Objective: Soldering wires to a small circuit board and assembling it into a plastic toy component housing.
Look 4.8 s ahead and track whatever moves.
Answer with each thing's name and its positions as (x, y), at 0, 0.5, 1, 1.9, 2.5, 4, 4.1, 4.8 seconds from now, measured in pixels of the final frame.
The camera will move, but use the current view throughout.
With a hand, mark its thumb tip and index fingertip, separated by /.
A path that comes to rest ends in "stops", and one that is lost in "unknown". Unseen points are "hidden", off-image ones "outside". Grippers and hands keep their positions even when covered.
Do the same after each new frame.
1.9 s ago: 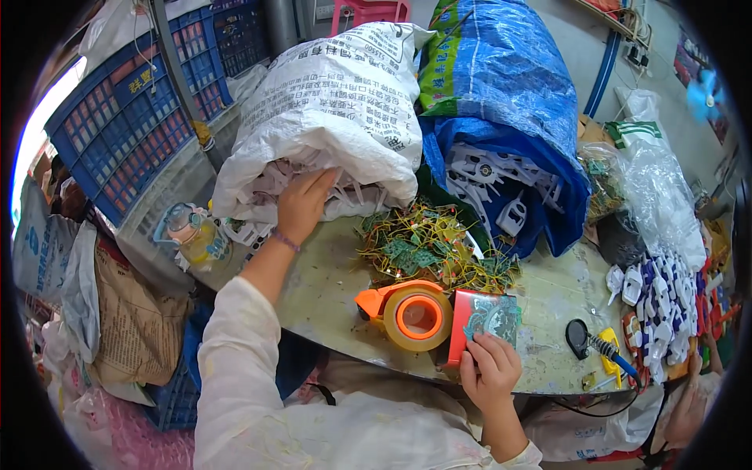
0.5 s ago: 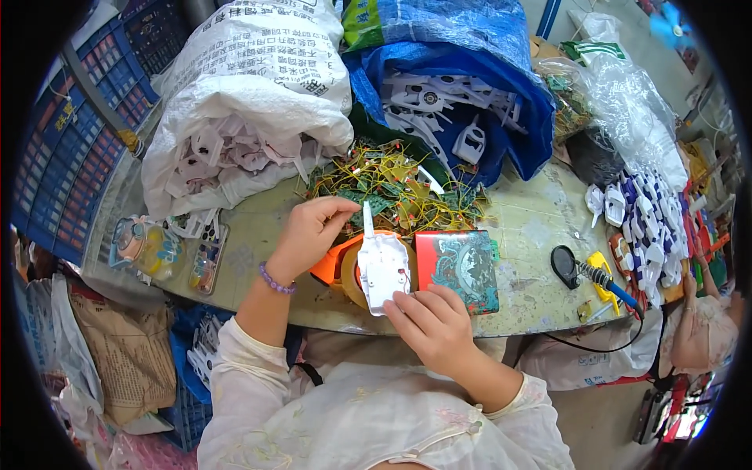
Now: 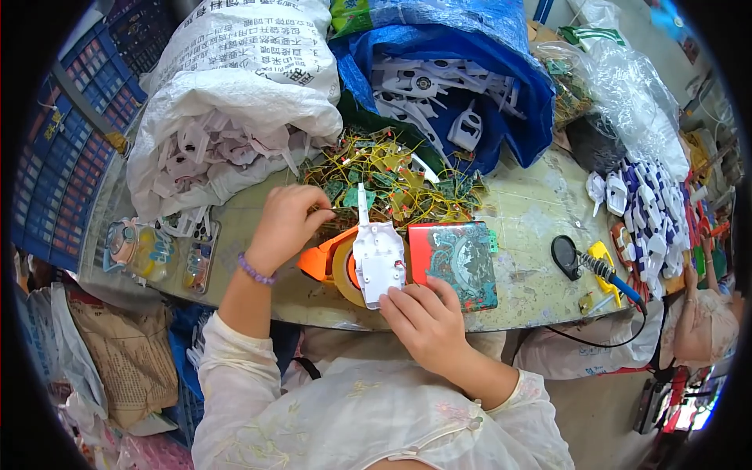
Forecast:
green circuit board with yellow wires: hidden (279, 191) (417, 297) (460, 261) (462, 311) (443, 261) (443, 261) (435, 263)
left hand: (326, 219)/(323, 208) (276, 212)/(273, 206) (395, 310)/(399, 304) (380, 312)/(375, 300) (432, 312)/(450, 285) (406, 277)/(405, 268) (405, 278)/(404, 268) (412, 280)/(414, 272)
right hand: (397, 317)/(387, 300) (389, 322)/(388, 307) (432, 306)/(439, 255) (475, 264)/(482, 256) (452, 319)/(462, 284) (409, 316)/(408, 300) (410, 315)/(409, 299) (443, 279)/(447, 266)

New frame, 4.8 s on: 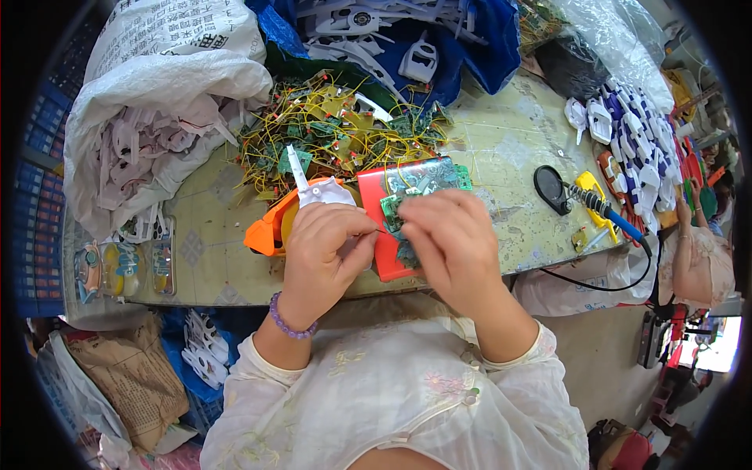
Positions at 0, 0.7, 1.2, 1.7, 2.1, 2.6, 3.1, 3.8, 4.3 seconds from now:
blue-handled soldering iron: (603, 208) (603, 208) (603, 208) (603, 208) (603, 208) (603, 208) (603, 208) (620, 218) (568, 293)
left hand: (373, 236)/(372, 227) (372, 243)/(374, 238) (371, 246)/(375, 233) (360, 257)/(367, 232) (362, 244)/(361, 228) (363, 244)/(362, 234) (386, 240)/(386, 232) (385, 244)/(387, 236) (381, 248)/(381, 243)
right hand: (407, 231)/(408, 215) (407, 230)/(412, 192) (411, 230)/(412, 189) (407, 240)/(402, 210) (396, 279)/(394, 266) (394, 288)/(390, 274) (390, 305)/(385, 290) (654, 233)/(640, 231) (629, 362)/(616, 319)

